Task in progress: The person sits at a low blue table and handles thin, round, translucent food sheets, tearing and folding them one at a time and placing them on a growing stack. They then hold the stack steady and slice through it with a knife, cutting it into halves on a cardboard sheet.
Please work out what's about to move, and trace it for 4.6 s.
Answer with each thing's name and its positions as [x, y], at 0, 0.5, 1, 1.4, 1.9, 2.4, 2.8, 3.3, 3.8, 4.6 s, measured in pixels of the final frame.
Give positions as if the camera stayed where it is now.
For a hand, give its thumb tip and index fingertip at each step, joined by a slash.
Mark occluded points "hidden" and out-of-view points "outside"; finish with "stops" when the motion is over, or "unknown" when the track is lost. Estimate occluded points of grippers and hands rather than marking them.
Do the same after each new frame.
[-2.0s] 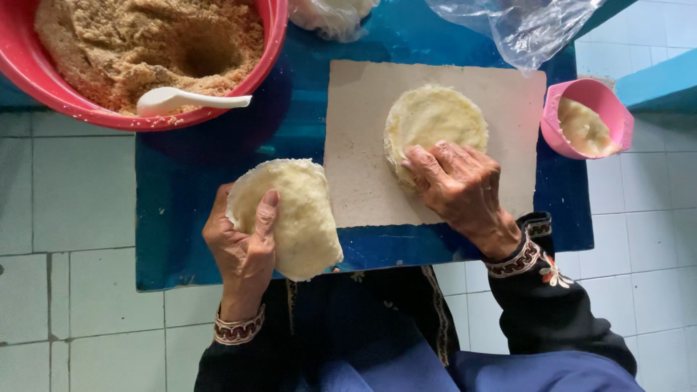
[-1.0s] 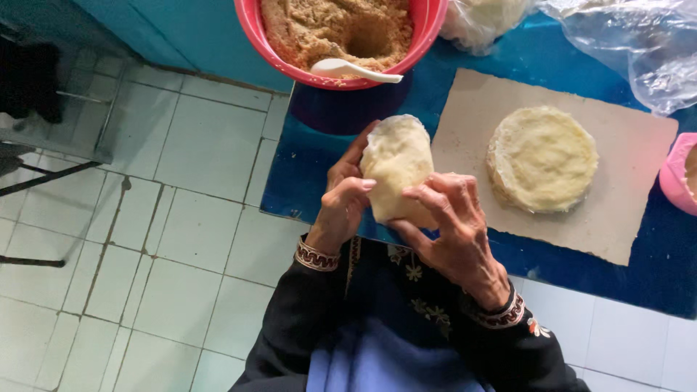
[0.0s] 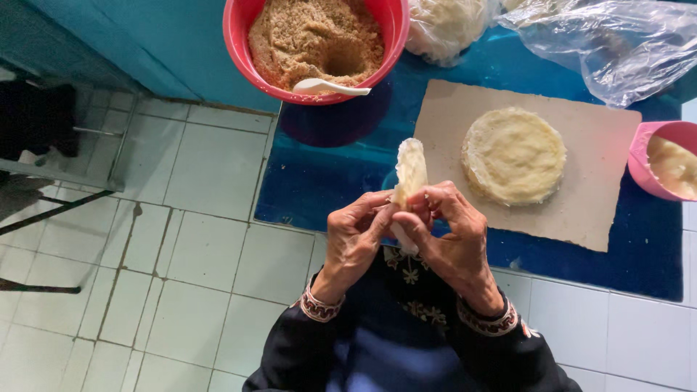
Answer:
small bunch of thin round food sheets: [409, 180] [409, 190] [408, 202] [413, 214] [410, 230] [415, 233] [411, 233] [376, 228] [376, 229] [343, 252]
thin round translucent food sheet: hidden hidden hidden hidden hidden hidden hidden hidden [409, 231] [429, 236]
left hand: [390, 210]/[398, 195] [392, 214]/[392, 208] [398, 216]/[393, 204] [411, 234]/[394, 214] [402, 233]/[399, 224] [410, 236]/[406, 228] [405, 241]/[397, 227] [366, 216]/[365, 199] [398, 266]/[359, 211] [317, 285]/[335, 219]
right hand: [396, 216]/[414, 197] [411, 221]/[411, 214] [445, 211]/[434, 204] [414, 240]/[422, 225] [419, 241]/[427, 219] [420, 248]/[424, 225] [423, 249]/[427, 223] [406, 263]/[414, 226] [412, 268]/[415, 216] [464, 232]/[461, 199]

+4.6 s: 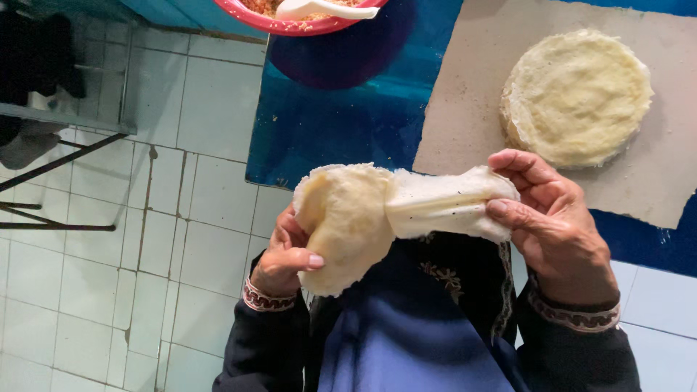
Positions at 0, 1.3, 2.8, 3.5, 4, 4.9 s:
small bunch of thin round food sheets: [343, 225] [405, 142] [405, 142] [375, 180] [377, 174] [376, 168]
thin round translucent food sheet: [449, 204] [560, 219] [573, 93] stops
left hand: [315, 261]/[338, 181] [576, 206]/[592, 192] [418, 151]/[423, 100] [385, 229]/[381, 206] [388, 230]/[389, 210] [386, 214]/[379, 195]
right hand: [494, 202]/[494, 159] [580, 240]/[584, 178] [532, 183]/[538, 166] [401, 242]/[399, 229] [407, 230]/[402, 218] [393, 234]/[405, 200]

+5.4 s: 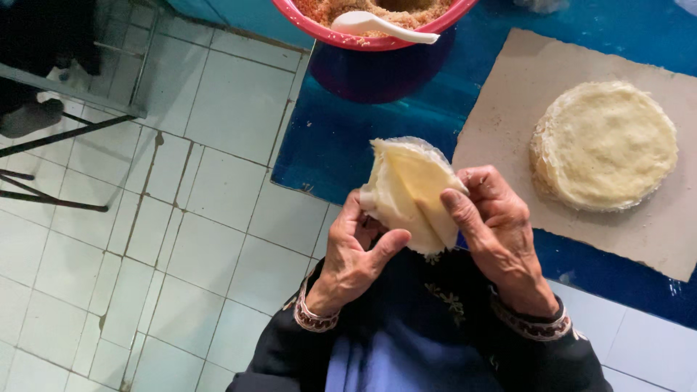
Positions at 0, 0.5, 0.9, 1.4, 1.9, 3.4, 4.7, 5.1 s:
small bunch of thin round food sheets: [412, 193] [410, 205] [398, 205] [397, 199] [403, 180] [392, 156] stops
pale layered round food sheet: hidden hidden [458, 203] [481, 203] [621, 189] [437, 203] [425, 202] [431, 211]
left hand: [400, 236]/[390, 202] [397, 222]/[389, 209] [387, 211]/[380, 202] [392, 194]/[394, 168] [398, 161]/[384, 148] [400, 222]/[402, 207] [392, 230]/[388, 221] [398, 239]/[385, 218]
right hand: [449, 196]/[448, 187] [455, 200]/[452, 167] [470, 198]/[465, 180] [512, 187]/[510, 172] [696, 176]/[687, 135] [458, 228]/[448, 218] [441, 222]/[435, 202] [435, 231]/[432, 221]

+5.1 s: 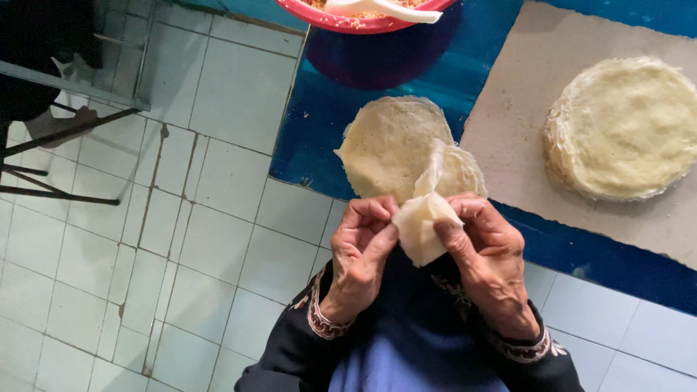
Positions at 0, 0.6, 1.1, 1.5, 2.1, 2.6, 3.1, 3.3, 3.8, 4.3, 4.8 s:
pale layered round food sheet: [436, 204] [436, 205] [432, 217] [439, 213] [435, 215] [434, 215] [437, 209] [439, 210] [438, 215] stops
left hand: [401, 234]/[388, 212] [410, 227]/[409, 219] [426, 237]/[414, 213] [428, 232]/[418, 221] [421, 216]/[417, 208] [420, 220]/[417, 203] [416, 228]/[424, 207] [412, 229]/[425, 207] [409, 234]/[423, 214] [411, 234]/[422, 217] [422, 224]/[414, 200]
right hand: [441, 225]/[438, 214] [429, 247]/[435, 214] [439, 234]/[438, 227] [434, 241]/[441, 213] [437, 228]/[441, 222] [428, 230]/[438, 212] [422, 236]/[438, 215] [437, 224]/[447, 205] [442, 226]/[447, 205] [442, 225]/[449, 210] [450, 222]/[448, 210]

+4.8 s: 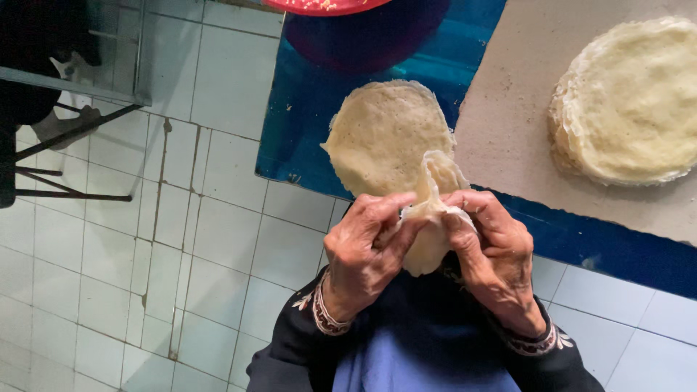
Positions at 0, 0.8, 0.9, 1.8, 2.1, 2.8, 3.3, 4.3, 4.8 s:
thin round translucent food sheet: hidden hidden hidden [498, 282] [493, 286] [555, 300] outside outside outside
pale layered round food sheet: [433, 212] [458, 269] [463, 275] [453, 272] [431, 277] [325, 238] [340, 237] [614, 115] [506, 25]
left hand: [417, 218]/[407, 194] [455, 255]/[449, 240] [447, 250]/[442, 237] [440, 251]/[438, 240] [415, 239]/[414, 233] [313, 225]/[322, 198] [329, 224]/[335, 204] [675, 132]/[696, 112] [630, 45]/[664, 26]
right hand: [448, 215]/[446, 201] [491, 254]/[476, 240] [513, 259]/[492, 237] [511, 271]/[492, 249] [519, 266]/[510, 246] [585, 277]/[556, 270] outside outside outside

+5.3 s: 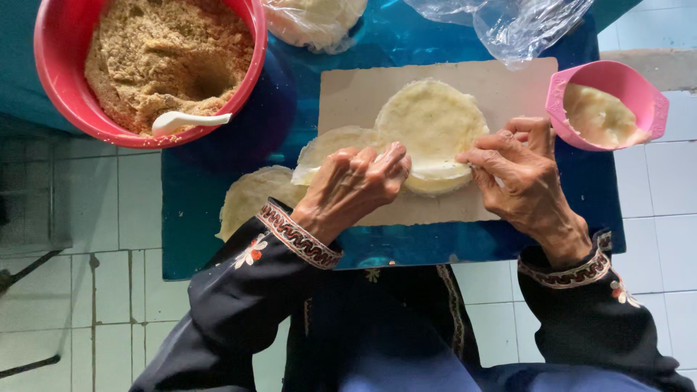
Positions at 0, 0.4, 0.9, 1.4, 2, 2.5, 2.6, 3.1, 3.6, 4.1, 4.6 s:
pale layered round food sheet: [332, 150] [331, 154] [329, 271] [344, 289] [316, 267] [319, 261] [318, 261] [307, 269] [307, 275] [322, 263] [325, 277]
left hand: [384, 169]/[390, 159] [385, 174]/[381, 157] [320, 247]/[333, 237] [320, 286]/[295, 237] [329, 297]/[306, 290] [329, 296]/[307, 285] [326, 302]/[304, 290] [312, 319]/[315, 285] [327, 299]/[328, 277] [347, 313]/[315, 273] [333, 306]/[313, 283]
right hand: [469, 167]/[460, 154] [448, 202]/[452, 184] [359, 278]/[350, 257] [377, 262]/[361, 263] [341, 279]/[333, 275] [345, 286]/[340, 263] [343, 281]/[339, 257] [360, 272]/[358, 244] [338, 303]/[333, 284] [336, 301]/[336, 287] [352, 297]/[343, 298]

